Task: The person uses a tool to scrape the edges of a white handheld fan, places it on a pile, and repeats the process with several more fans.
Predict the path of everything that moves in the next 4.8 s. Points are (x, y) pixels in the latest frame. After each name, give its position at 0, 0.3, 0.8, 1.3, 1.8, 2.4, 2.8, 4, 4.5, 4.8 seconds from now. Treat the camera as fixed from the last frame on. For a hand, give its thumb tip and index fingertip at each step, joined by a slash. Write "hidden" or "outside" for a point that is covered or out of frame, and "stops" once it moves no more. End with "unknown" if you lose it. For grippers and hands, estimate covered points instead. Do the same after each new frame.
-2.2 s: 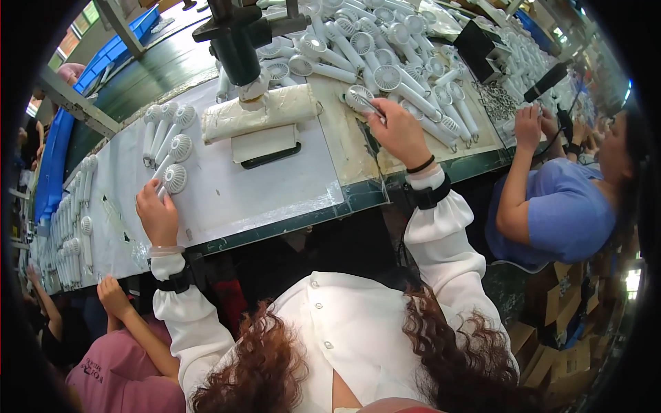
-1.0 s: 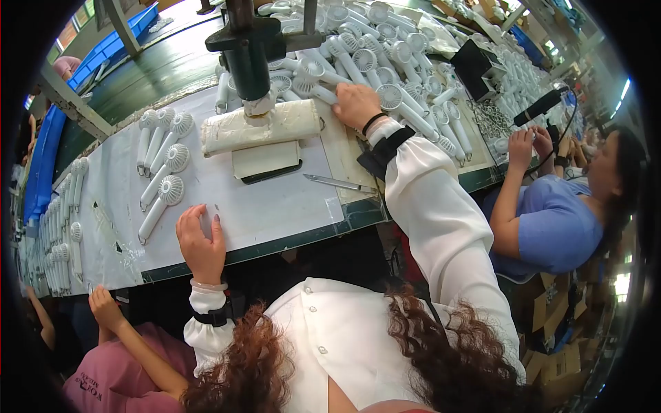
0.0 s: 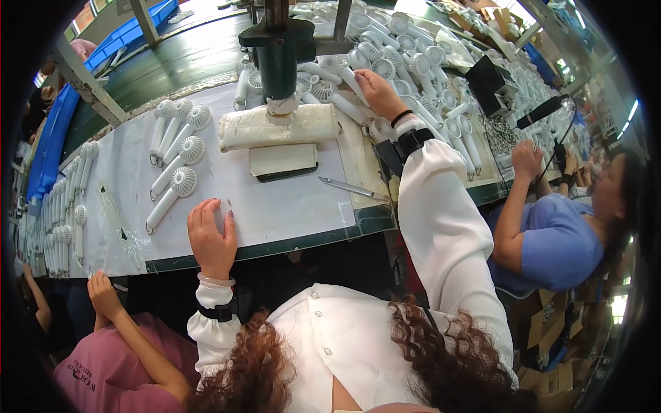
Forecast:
white handheld fan: (351, 78) (366, 97) (208, 204) (178, 196) (197, 197) (173, 190) (177, 199) stops
white handheld fan: hidden (434, 154) (434, 154) (434, 154) (427, 154) (356, 185) (242, 215) (213, 196) stops
white handheld fan: hidden hidden (453, 157) (453, 157) (453, 157) (453, 157) (453, 157) (450, 175) (294, 218) (192, 210)
left hand: (226, 214)/(218, 202) (228, 218)/(222, 205) (217, 204)/(220, 197) (182, 204)/(166, 190) (194, 206)/(189, 190) (175, 198)/(165, 187) (210, 212)/(198, 198) (239, 215)/(211, 188) (277, 239)/(270, 218) (200, 231)/(196, 219)
right hand: (356, 75)/(353, 75) (373, 106)/(357, 111) (287, 240)/(273, 218) (410, 163)/(411, 150) (426, 159)/(431, 149) (368, 189)/(358, 177) (246, 232)/(234, 224) (449, 197)/(463, 174) (438, 163)/(447, 143) (456, 154)/(461, 149)

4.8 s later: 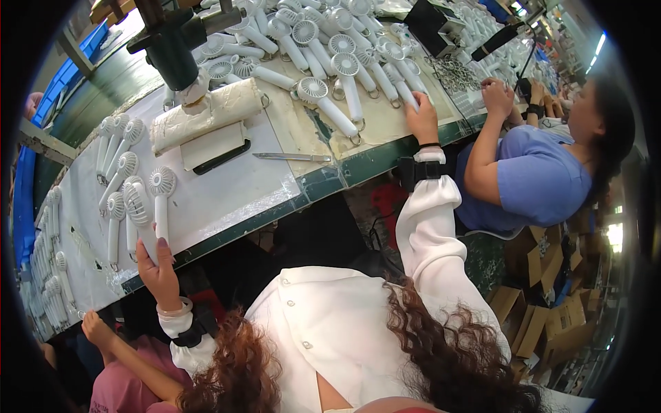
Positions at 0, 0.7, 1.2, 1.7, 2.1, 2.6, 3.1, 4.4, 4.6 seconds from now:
white handheld fan: (143, 220) (132, 212) (138, 208) (133, 206) (138, 210) (131, 204) (128, 214) stops
white handheld fan: (414, 80) (415, 80) (424, 84) (431, 62) (220, 196) (185, 204) (179, 196) stops
white handheld fan: hidden hidden hidden hidden (181, 82) (181, 82) (181, 82) (189, 65) (173, 69)
left hand: (158, 239)/(153, 228) (141, 233)/(134, 226) (143, 232)/(136, 223) (149, 230)/(136, 221) (155, 226)/(139, 216) (180, 221)/(151, 206) (173, 215)/(146, 203) (190, 64)/(188, 57) (157, 51)/(167, 63)
right hand: (408, 101)/(413, 95) (410, 102)/(414, 94) (432, 95)/(429, 94) (443, 91)/(433, 87) (269, 203)/(249, 194) (205, 235)/(196, 205) (220, 200)/(207, 188) (312, 150)/(299, 143) (312, 113)/(300, 107)

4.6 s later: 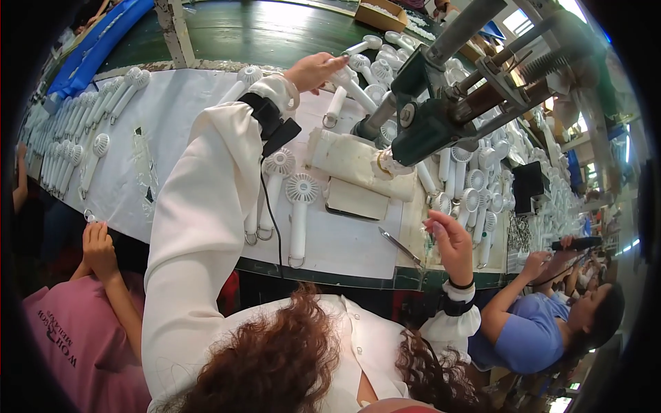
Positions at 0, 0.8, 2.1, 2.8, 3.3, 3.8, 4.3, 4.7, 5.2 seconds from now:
metal scraping knife: (400, 246) (387, 239) (401, 247) (398, 247) (409, 252) stops
white handheld fan: (355, 91) (266, 152) hidden hidden (267, 159) stops
white handheld fan: (365, 70) (365, 70) (368, 76) (339, 52) (257, 59) (357, 266) (374, 249) (330, 223) (331, 226)
left hand: (354, 61)/(344, 72) (298, 105)/(262, 117) (358, 81)/(364, 74) (334, 59)/(329, 51) (266, 68)/(262, 50) (340, 274)/(358, 277) (349, 267)/(353, 244) (338, 242)/(333, 218) (344, 243)/(336, 220)
right hand: (435, 226)/(429, 213) (384, 252)/(374, 241) (417, 247)/(410, 236) (415, 252)/(409, 242) (366, 262)/(359, 247) (356, 250)/(337, 256) (366, 248)/(357, 237) (354, 259)/(355, 240) (341, 263)/(334, 248)

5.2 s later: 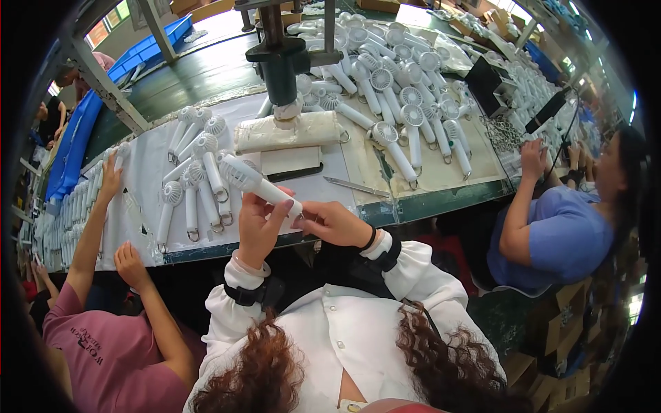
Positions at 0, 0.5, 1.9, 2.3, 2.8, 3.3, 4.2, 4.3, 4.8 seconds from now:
white handheld fan: (259, 186) (261, 180) (287, 190) (289, 191) (289, 194) (288, 198) (294, 194) (294, 194) (288, 208)
left hand: (286, 201)/(274, 185) (280, 189)/(272, 174) (295, 211)/(287, 194) (298, 212)/(288, 199) (299, 215)/(290, 198) (302, 212)/(293, 196) (309, 214)/(297, 198) (309, 215)/(298, 197) (304, 225)/(299, 203)
right hand: (300, 224)/(290, 213) (312, 199)/(302, 188) (308, 219)/(301, 195) (302, 220)/(298, 198) (301, 221)/(297, 196) (303, 222)/(296, 185) (303, 221)/(301, 192) stops

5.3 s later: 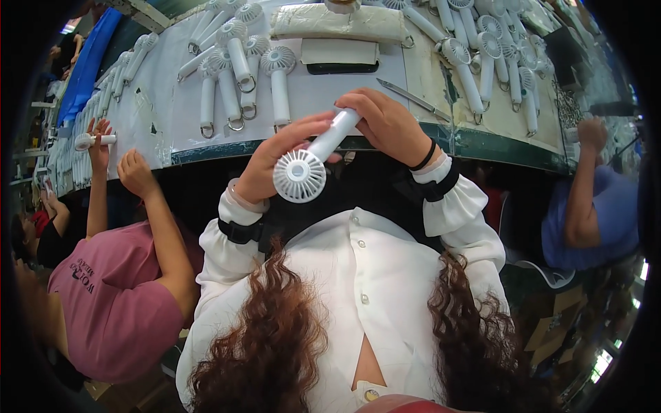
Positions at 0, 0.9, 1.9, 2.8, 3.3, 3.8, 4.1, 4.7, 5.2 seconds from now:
metal scraping knife: (413, 99) (408, 95) (325, 103) (323, 106) (322, 108) (321, 107) (320, 108) (347, 91) (335, 90)
white handheld fan: (321, 149) (307, 138) (292, 133) (293, 133) (293, 134) (292, 134) (291, 134) (285, 148) (296, 149)
left hand: (318, 165)/(327, 128) (314, 139)/(309, 112) (296, 133)/(291, 106) stops
right hand: (351, 122)/(339, 101) (414, 103)/(417, 88) (350, 120)/(330, 98) (353, 125)/(328, 103) (353, 128)/(326, 105) (351, 130)/(324, 106) (349, 130)/(323, 106) (359, 110)/(333, 86) (330, 107)/(330, 98)

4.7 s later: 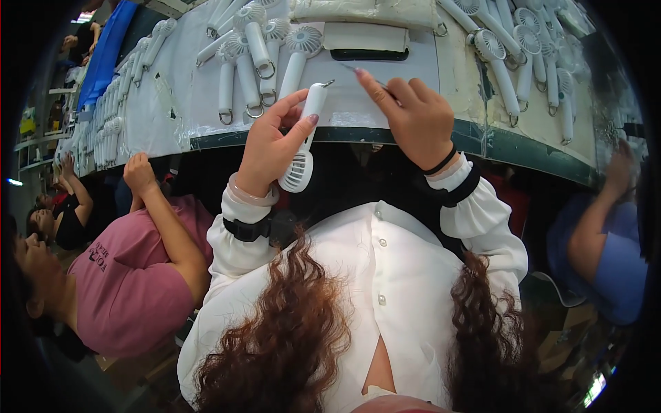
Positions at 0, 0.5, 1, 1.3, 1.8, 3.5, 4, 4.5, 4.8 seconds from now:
metal scraping knife: (372, 81) (360, 79) (357, 75) (355, 58) (384, 39) hidden (406, 55) (422, 66) (411, 59)
white handheld fan: (305, 137) (316, 139) (316, 152) (284, 84) (305, 63) (326, 74) (327, 76) (345, 61) (163, 85)
left hand: (315, 117)/(312, 94) (326, 133)/(322, 100) (317, 127)/(333, 101) (267, 94)/(291, 60) (314, 68)/(324, 59) (342, 107)/(325, 82) (334, 126)/(301, 75) (336, 94)/(319, 75) (178, 92)/(180, 88)
right hand: (386, 101)/(356, 74) (353, 97)/(354, 86) (355, 90)/(353, 97) (354, 77)/(352, 91) (372, 57)/(364, 49) unknown

